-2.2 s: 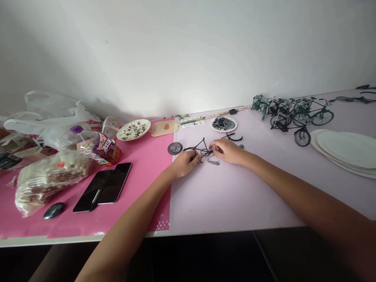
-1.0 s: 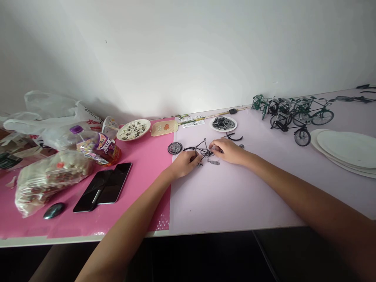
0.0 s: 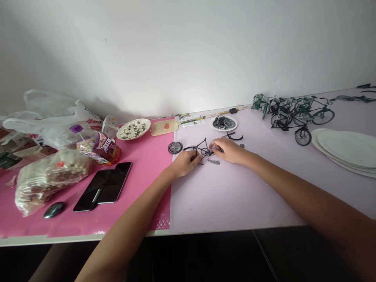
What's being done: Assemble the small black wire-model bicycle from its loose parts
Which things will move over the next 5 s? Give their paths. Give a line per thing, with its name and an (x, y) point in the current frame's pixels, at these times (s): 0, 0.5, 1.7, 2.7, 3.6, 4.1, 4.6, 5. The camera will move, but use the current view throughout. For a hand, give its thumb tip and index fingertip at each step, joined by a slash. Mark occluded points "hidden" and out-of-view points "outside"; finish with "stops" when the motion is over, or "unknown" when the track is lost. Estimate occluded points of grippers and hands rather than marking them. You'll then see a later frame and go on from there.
left hand: (203, 156)/(198, 164) (203, 156)/(198, 164) (203, 156)/(199, 164) (203, 156)/(199, 164) (203, 156)/(197, 165) (200, 151)/(196, 160) (200, 154)/(198, 160) (199, 157)/(199, 156)

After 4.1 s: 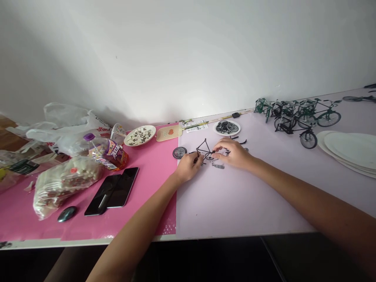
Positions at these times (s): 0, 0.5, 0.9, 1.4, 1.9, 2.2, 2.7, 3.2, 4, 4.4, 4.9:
black miniature bicycle frame: (204, 148) (201, 148) (202, 149) (200, 146) (200, 145) (200, 146) (202, 149) (202, 146) (200, 145) (195, 143) (176, 145)
small thin screwdriver: (222, 150) (221, 150) (221, 150) hidden hidden hidden hidden hidden (221, 147) (232, 138) (235, 145)
left hand: (204, 156)/(200, 164) (204, 158)/(202, 164) (203, 161)/(203, 160) (204, 156)/(203, 157) (204, 156)/(203, 161) (206, 157)/(204, 163) (206, 158)/(206, 161) (203, 156)/(203, 160) (201, 154)/(201, 161) (191, 153)/(191, 159) (171, 147)/(170, 156)
right hand: (212, 156)/(214, 154) (212, 153)/(212, 153) (212, 153)/(212, 152) (210, 153)/(209, 154) (208, 157)/(209, 158) (209, 154)/(212, 157) (209, 155)/(213, 158) (211, 152)/(212, 151) (217, 147)/(212, 144) (230, 132)/(228, 133) (229, 147)/(236, 146)

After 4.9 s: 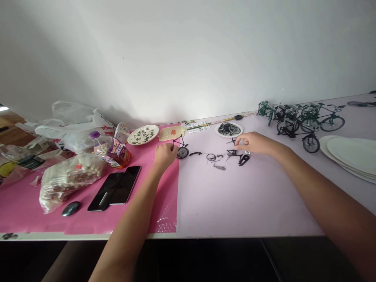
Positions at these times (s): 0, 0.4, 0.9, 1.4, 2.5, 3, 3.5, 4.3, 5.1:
black miniature bicycle frame: (179, 145) (167, 148) stops
small thin screwdriver: (237, 147) (229, 155) hidden hidden hidden hidden hidden hidden hidden
left hand: (174, 147)/(172, 155) (163, 150)/(163, 156) (175, 148)/(176, 147) (187, 150)/(189, 153) (197, 153)/(203, 151) (197, 154)/(201, 153) (196, 154)/(201, 151) (200, 155)/(204, 156) (201, 156)/(206, 157)
right hand: (231, 148)/(238, 148) (227, 159)/(229, 158) (227, 166)/(231, 166) unknown

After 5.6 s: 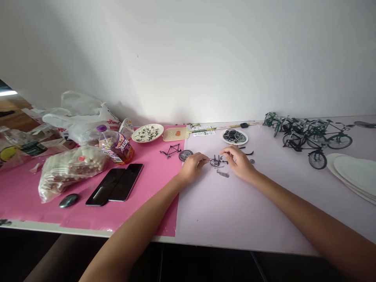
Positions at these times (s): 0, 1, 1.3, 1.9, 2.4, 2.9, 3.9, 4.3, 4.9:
thin wire fender stay: (221, 157) (216, 160) (215, 160) stops
left hand: (206, 160)/(210, 162) (210, 158)/(209, 160) (213, 161)/(211, 158) (212, 162)/(211, 159) (214, 163)/(211, 160) stops
right hand: (225, 153)/(221, 156) (218, 156)/(219, 158) (217, 157)/(218, 158) (216, 158)/(216, 160) (214, 160)/(215, 162) stops

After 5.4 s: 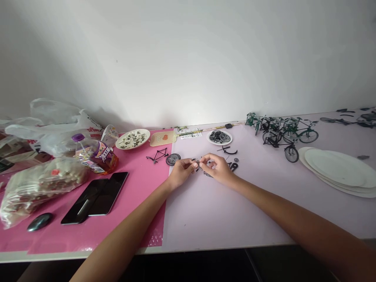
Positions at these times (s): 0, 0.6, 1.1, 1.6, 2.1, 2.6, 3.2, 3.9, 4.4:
left hand: (200, 164)/(197, 170) (201, 166)/(197, 172) (202, 165)/(198, 172) (195, 158)/(195, 165) (195, 158)/(195, 164) (198, 161)/(196, 167) (200, 164)/(199, 170) stops
right hand: (201, 164)/(201, 164) (200, 166)/(202, 165) (200, 165)/(203, 166) (208, 165)/(207, 166) (205, 171)/(205, 174) (202, 161)/(202, 163) (201, 163)/(201, 165) stops

